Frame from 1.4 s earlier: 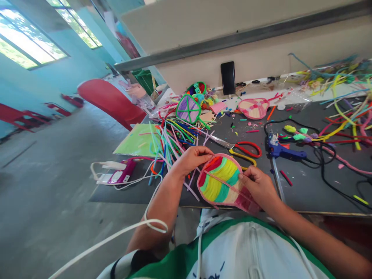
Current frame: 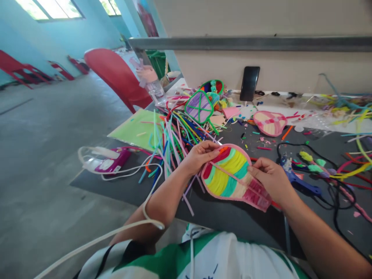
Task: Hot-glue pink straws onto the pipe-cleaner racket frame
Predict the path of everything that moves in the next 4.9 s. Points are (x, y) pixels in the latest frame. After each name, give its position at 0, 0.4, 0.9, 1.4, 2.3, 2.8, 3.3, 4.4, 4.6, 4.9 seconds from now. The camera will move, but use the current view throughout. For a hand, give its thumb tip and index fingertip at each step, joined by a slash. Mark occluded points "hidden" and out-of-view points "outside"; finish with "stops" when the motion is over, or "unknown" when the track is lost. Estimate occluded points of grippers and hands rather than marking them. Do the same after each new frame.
multicolored pipe-cleaner racket with orange handle: (237, 179) (235, 183) (232, 194) (229, 194) (227, 196) (227, 198) (233, 193) (221, 199) stops
blue hot glue gun: (295, 180) (295, 180) (295, 180) (295, 180) (295, 180) (295, 180) (295, 180) (288, 176) (286, 175) (302, 175)
long pink pipe-cleaner straw: hidden hidden hidden (209, 152) hidden hidden (210, 154) (196, 172) (194, 172) (193, 170)
left hand: (220, 153)/(219, 149) (220, 156)/(219, 149) (235, 175)/(244, 169) (231, 176)/(236, 173) (232, 178)/(235, 179) (230, 179)/(232, 181) (230, 180)/(236, 180) (209, 188)/(222, 185) (209, 187)/(222, 185) (212, 187)/(223, 182)
right hand: (247, 167)/(254, 174) (245, 169)/(252, 175) (240, 180)/(243, 186) (244, 184)/(245, 186) (239, 191)/(239, 191) (241, 192)/(239, 192) (244, 191)/(243, 189) (296, 187)/(290, 169) (297, 188)/(289, 168) (303, 181)/(303, 163)

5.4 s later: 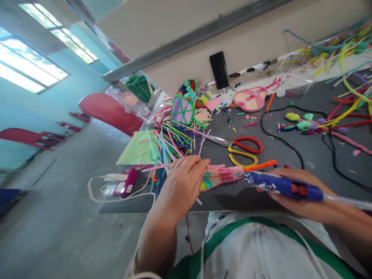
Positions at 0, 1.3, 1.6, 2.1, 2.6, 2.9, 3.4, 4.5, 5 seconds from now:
blue hot glue gun: (281, 185) (252, 187) (253, 187) (257, 189) (253, 188) (256, 189) (257, 190) (259, 189) (250, 188)
right hand: (269, 191)/(264, 189) (246, 187)/(248, 187) (248, 189)/(251, 188) (252, 190)/(256, 191) (250, 191)/(251, 188) (253, 191)/(253, 190) (253, 191)/(255, 191) (254, 192)/(258, 193) (248, 191)/(246, 189)

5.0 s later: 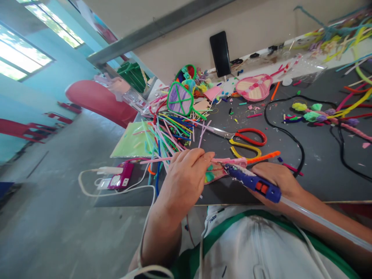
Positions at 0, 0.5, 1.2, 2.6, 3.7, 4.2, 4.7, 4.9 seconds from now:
blue hot glue gun: (254, 182) (265, 156) (233, 153) (247, 132) (237, 146) (238, 146) (234, 143) (231, 144)
long pink pipe-cleaner straw: (187, 159) (184, 158) (180, 158) (186, 150) (188, 153) stops
left hand: (207, 163)/(215, 154) (206, 164)/(216, 154) (206, 167)/(214, 156) (214, 151)/(217, 149) (205, 157)/(219, 158) (210, 159)/(218, 159) (212, 160)/(219, 160) (213, 161)/(220, 160)
right hand: (252, 184)/(250, 182) (248, 162)/(249, 158) (232, 159)/(237, 163) (237, 146)/(239, 142) (234, 160)/(235, 151) (236, 159)/(235, 151) (229, 157)/(228, 150) (228, 159)/(227, 154)

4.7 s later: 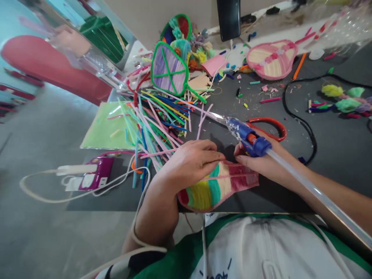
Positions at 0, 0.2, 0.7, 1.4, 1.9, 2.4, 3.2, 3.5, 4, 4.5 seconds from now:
multicolored pipe-cleaner racket with orange handle: (219, 177) (219, 179) (219, 179) (219, 180) (218, 181) (218, 181) (219, 182) (224, 184) (245, 184) (238, 184)
blue hot glue gun: (248, 138) (242, 140) (240, 146) (240, 147) (242, 146) (247, 145) (263, 133) (261, 132) (268, 139) (253, 145)
left hand: (217, 161)/(226, 159) (218, 161)/(227, 159) (219, 160)/(225, 155) (218, 160)/(223, 161) (218, 159)/(224, 161) (219, 160)/(225, 162) (220, 161)/(225, 163) (226, 166)/(230, 164) (236, 169)/(246, 166) (236, 171)/(243, 168)
right hand: (240, 156)/(240, 148) (237, 159)/(237, 153) (239, 161)/(237, 155) (239, 163)/(235, 158) (241, 164)/(235, 161) (243, 164)/(234, 162) (244, 153)/(246, 149) (248, 161)/(246, 154) (268, 177)/(257, 165) (253, 175)/(248, 166)

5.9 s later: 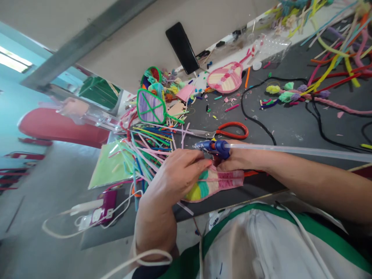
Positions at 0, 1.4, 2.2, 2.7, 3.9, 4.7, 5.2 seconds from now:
multicolored pipe-cleaner racket with orange handle: (207, 181) (207, 182) (206, 182) (205, 183) (198, 188) (186, 172) (187, 173)
blue hot glue gun: (216, 148) (215, 147) (217, 143) (224, 135) (238, 121) (238, 126) (238, 126)
left hand: (205, 167)/(212, 164) (205, 168)/(210, 166) (203, 168)/(209, 168) (201, 168)/(208, 167) (195, 167)/(207, 171) (185, 152)/(196, 156) (183, 159)/(194, 159)
right hand: (221, 169)/(220, 164) (218, 168)/(219, 166) (217, 164)/(217, 162) (215, 153)/(219, 150) (248, 131)/(240, 118) (201, 144)/(204, 148) (198, 162)/(200, 161)

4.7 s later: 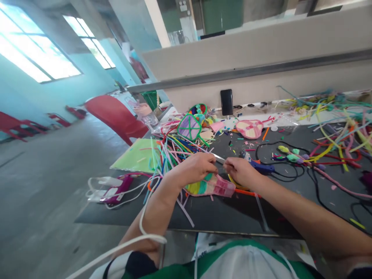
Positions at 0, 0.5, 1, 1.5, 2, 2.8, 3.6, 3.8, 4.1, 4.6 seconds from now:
long pink pipe-cleaner straw: hidden hidden hidden hidden (194, 158) (182, 126) (171, 132) (171, 133) (172, 135) (174, 137)
left hand: (212, 168)/(217, 174) (210, 172)/(215, 176) (208, 174)/(215, 178) (210, 176)/(218, 176) (199, 162)/(202, 156) (206, 176)/(216, 166) (210, 173)/(212, 174) stops
right hand: (224, 167)/(224, 171) (217, 180)/(217, 180) (220, 179)/(216, 180) (215, 183)/(217, 181) (217, 180)/(218, 178) (216, 183)/(215, 182) stops

